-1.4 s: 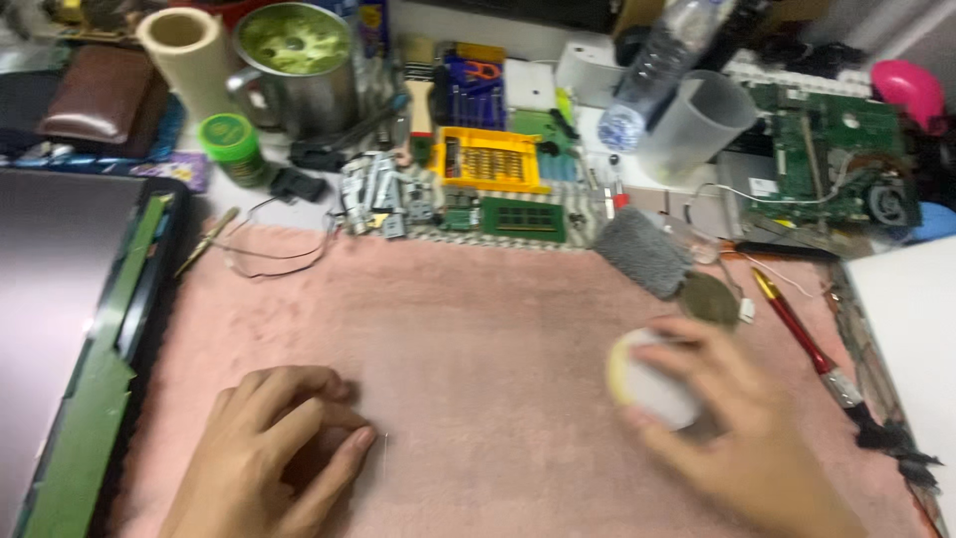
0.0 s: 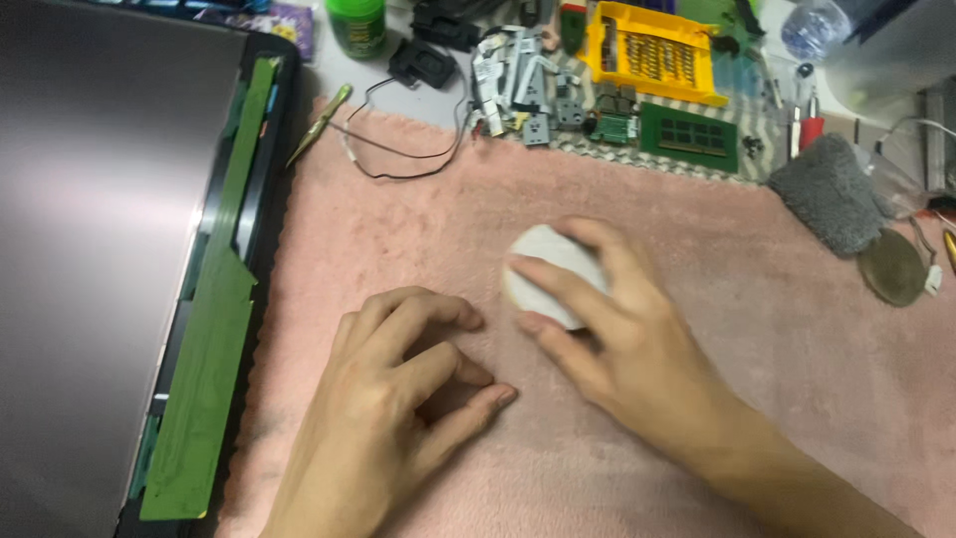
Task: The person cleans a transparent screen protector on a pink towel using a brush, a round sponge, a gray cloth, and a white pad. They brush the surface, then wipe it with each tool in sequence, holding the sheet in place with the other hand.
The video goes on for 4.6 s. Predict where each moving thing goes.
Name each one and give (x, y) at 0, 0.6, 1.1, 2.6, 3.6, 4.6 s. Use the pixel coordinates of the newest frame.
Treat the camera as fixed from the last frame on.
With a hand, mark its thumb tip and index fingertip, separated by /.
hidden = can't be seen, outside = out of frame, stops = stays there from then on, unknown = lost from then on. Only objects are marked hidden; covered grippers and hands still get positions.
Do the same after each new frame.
round white and yellow sponge pad: (556, 278) (571, 278) (560, 327) (687, 299) (752, 334) (783, 368)
left hand: (512, 395)/(481, 385) (517, 395)/(483, 387) (520, 397)/(488, 355) (509, 398)/(505, 352) (525, 393)/(507, 356) (453, 351)/(483, 348)
right hand: (531, 330)/(515, 275) (542, 335)/(529, 288) (535, 372)/(525, 328) (664, 331)/(649, 309) (715, 355)/(715, 334) (763, 391)/(759, 367)

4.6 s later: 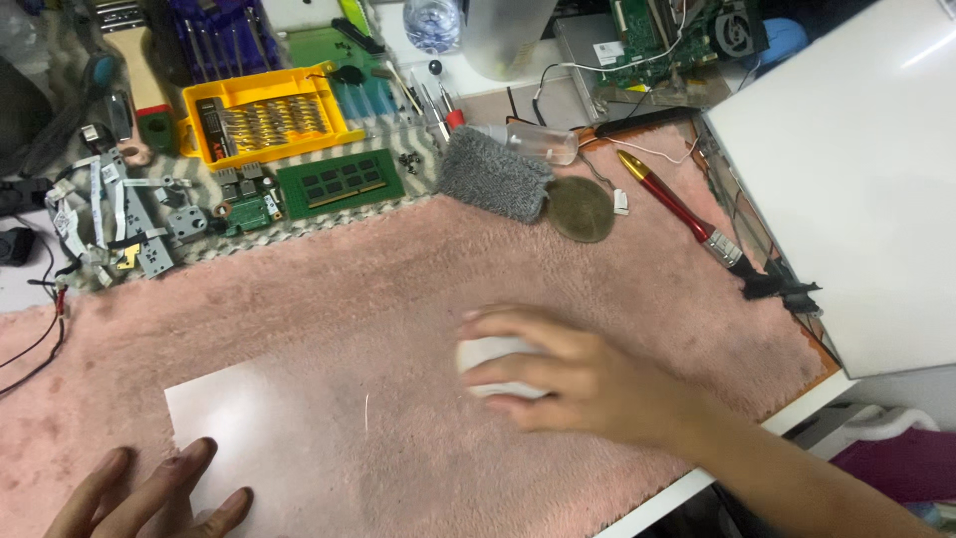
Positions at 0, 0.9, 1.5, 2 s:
round white and yellow sponge pad: (502, 368) (576, 296) outside (261, 497)
left hand: (228, 499)/(251, 482) outside/(259, 489) outside/(123, 466) outside/(125, 470)
right hand: (496, 397)/(479, 380) (561, 323)/(546, 293) outside outside

